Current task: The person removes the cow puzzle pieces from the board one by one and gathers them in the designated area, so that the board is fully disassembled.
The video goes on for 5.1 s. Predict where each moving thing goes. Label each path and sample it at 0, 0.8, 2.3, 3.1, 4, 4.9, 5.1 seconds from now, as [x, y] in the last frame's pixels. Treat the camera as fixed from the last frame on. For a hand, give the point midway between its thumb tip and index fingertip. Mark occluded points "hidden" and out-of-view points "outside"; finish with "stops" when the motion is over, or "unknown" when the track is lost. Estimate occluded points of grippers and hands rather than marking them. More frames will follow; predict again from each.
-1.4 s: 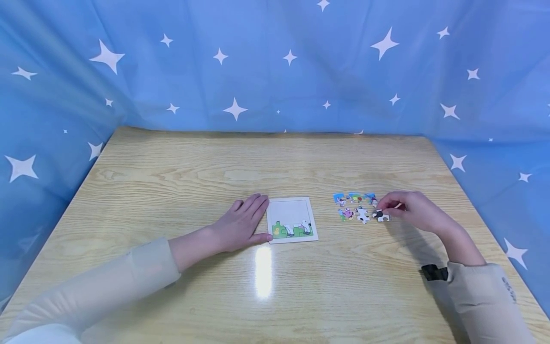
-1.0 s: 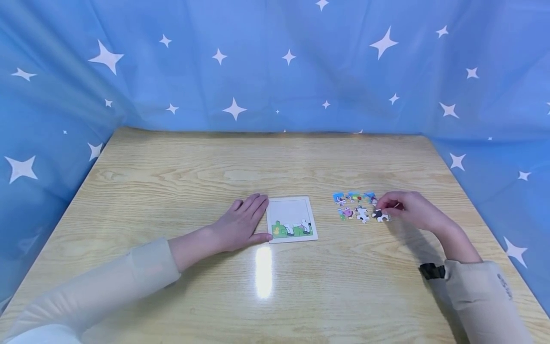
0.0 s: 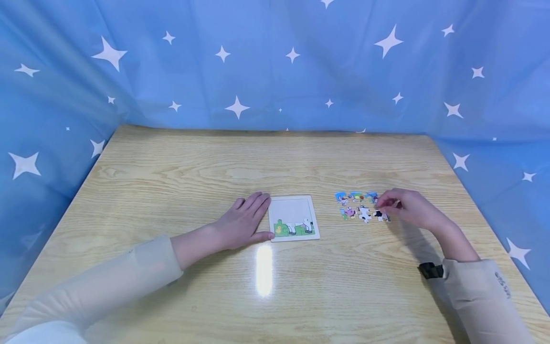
right hand: [386, 209] [360, 211] [316, 220] [298, 226] [289, 230] stops

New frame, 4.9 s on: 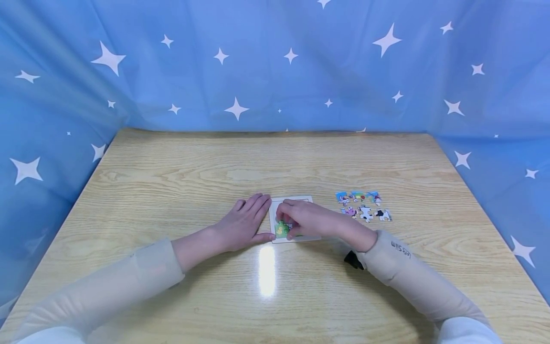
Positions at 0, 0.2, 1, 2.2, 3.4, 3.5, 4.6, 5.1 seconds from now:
green puzzle piece with yellow figure: [282, 229] [282, 229] [287, 225] [328, 226] [353, 225] [355, 227] [356, 230] [356, 231]
right hand: [289, 232] [290, 231] [299, 223] [341, 221] [360, 221] stops

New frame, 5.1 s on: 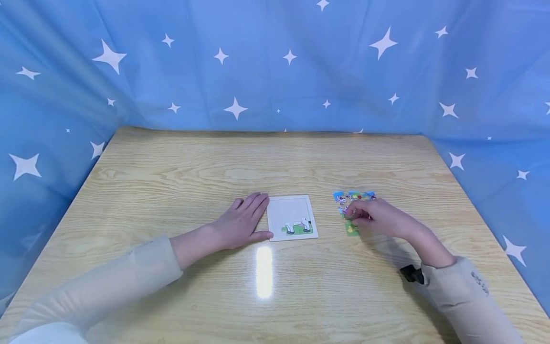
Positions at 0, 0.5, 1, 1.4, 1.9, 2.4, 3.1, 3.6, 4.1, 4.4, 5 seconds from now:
right hand: [356, 222] [341, 225] [327, 224] [316, 225] [306, 228] [303, 230] [303, 231] [303, 230] [305, 229] [304, 229] [317, 225]

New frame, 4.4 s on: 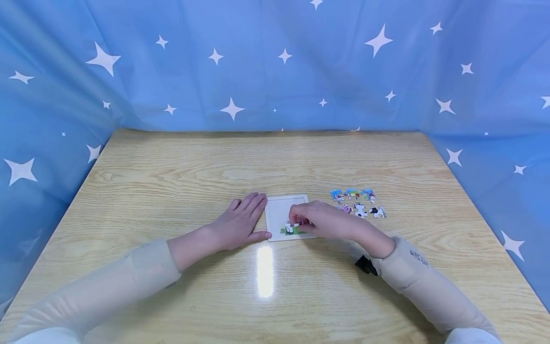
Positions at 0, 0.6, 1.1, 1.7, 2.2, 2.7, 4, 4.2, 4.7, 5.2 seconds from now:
cow front legs puzzle piece: [291, 228] [300, 225] [316, 222] [337, 220] [351, 220] [361, 222] [367, 227] stops
right hand: [303, 228] [315, 224] [330, 222] [349, 219] [363, 219] [374, 221] [378, 222] [376, 222] [360, 222] [346, 224]

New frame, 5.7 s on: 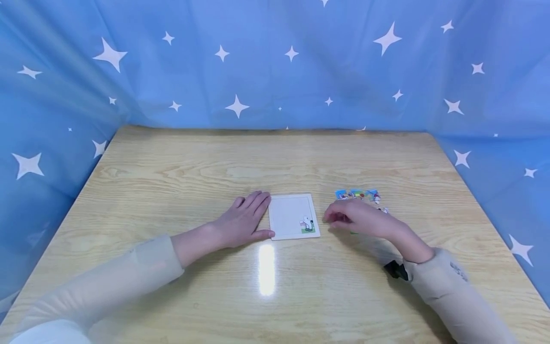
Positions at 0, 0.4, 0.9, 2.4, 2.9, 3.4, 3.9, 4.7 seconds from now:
cow hind legs and tail puzzle piece: [308, 226] [308, 226] [307, 226] [308, 223] [321, 221] [343, 218] [362, 218] hidden
right hand: [334, 226] [323, 225] [314, 226] [319, 222] [332, 220] [352, 217] [370, 216] unknown

